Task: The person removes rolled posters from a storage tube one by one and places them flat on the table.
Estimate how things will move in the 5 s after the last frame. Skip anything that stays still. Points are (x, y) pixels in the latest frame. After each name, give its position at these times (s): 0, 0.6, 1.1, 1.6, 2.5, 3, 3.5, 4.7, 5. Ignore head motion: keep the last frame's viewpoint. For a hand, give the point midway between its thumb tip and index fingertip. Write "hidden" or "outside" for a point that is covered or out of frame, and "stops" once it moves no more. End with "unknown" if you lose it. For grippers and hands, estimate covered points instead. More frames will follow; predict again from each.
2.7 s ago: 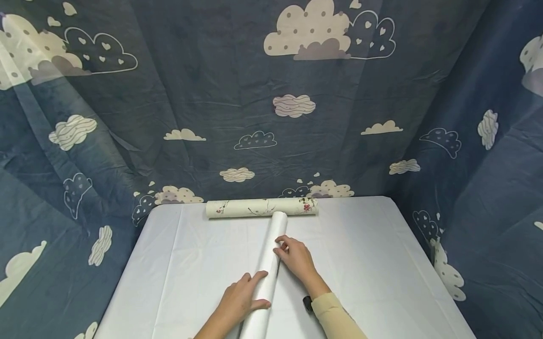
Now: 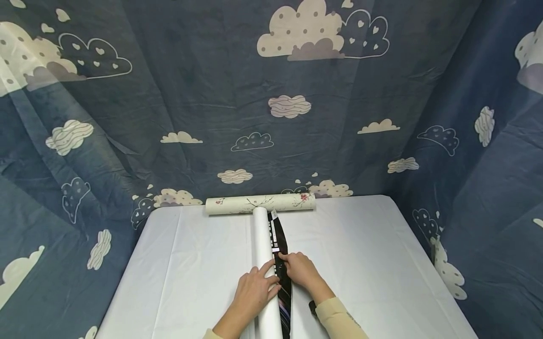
left hand: (287, 279) (284, 281) (283, 282) (281, 278) (280, 278) (277, 279) (276, 279) (269, 280) (270, 279)
right hand: (289, 257) (291, 256) (292, 256) (295, 255) (298, 254) (300, 253) (301, 253) (306, 254) (307, 254)

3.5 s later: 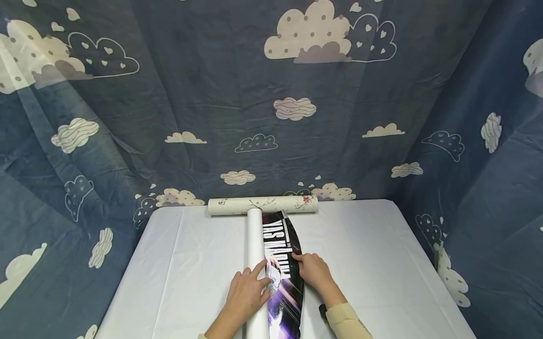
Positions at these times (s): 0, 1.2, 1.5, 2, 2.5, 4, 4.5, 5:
left hand: (277, 282) (271, 283) (272, 281) (268, 277) (265, 276) (260, 276) stops

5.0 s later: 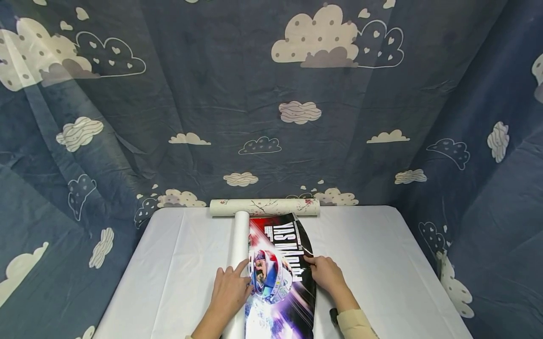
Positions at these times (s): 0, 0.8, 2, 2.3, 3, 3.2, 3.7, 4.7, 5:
left hand: (260, 281) (256, 280) (253, 279) (252, 278) (253, 279) (251, 278) (252, 280) (247, 276) (243, 274)
right hand: (316, 260) (318, 260) (323, 260) (324, 260) (327, 260) (328, 260) stops

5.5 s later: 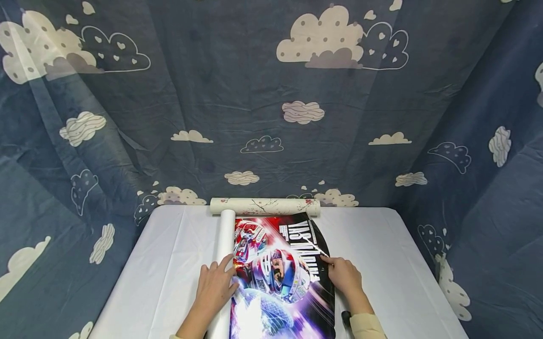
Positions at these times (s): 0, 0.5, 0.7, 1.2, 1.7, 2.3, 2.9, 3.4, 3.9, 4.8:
left hand: (245, 278) (242, 276) (245, 281) (241, 279) (240, 279) (237, 280) (234, 280) (233, 279) (229, 278) (227, 277)
right hand: (334, 260) (337, 260) (339, 261) (342, 261) (344, 261) (347, 261) (349, 262) (350, 263) (352, 263) (357, 263)

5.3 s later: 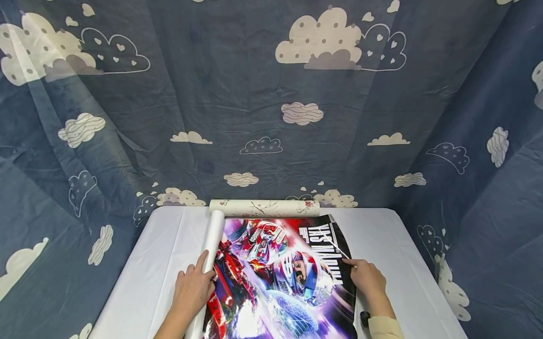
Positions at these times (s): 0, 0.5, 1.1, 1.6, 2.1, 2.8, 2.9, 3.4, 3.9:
racing poster with white back: (278, 279) (277, 278) (277, 278) (271, 279) (268, 275) (262, 264) (260, 275) (263, 276) (267, 276)
left hand: (223, 276) (221, 278) (212, 271) (199, 263) (188, 259) (163, 258) (160, 259) (173, 255) (188, 265)
right hand: (357, 263) (360, 263) (360, 262) (356, 259) (361, 253) (379, 249) (381, 250) (376, 255) (363, 259)

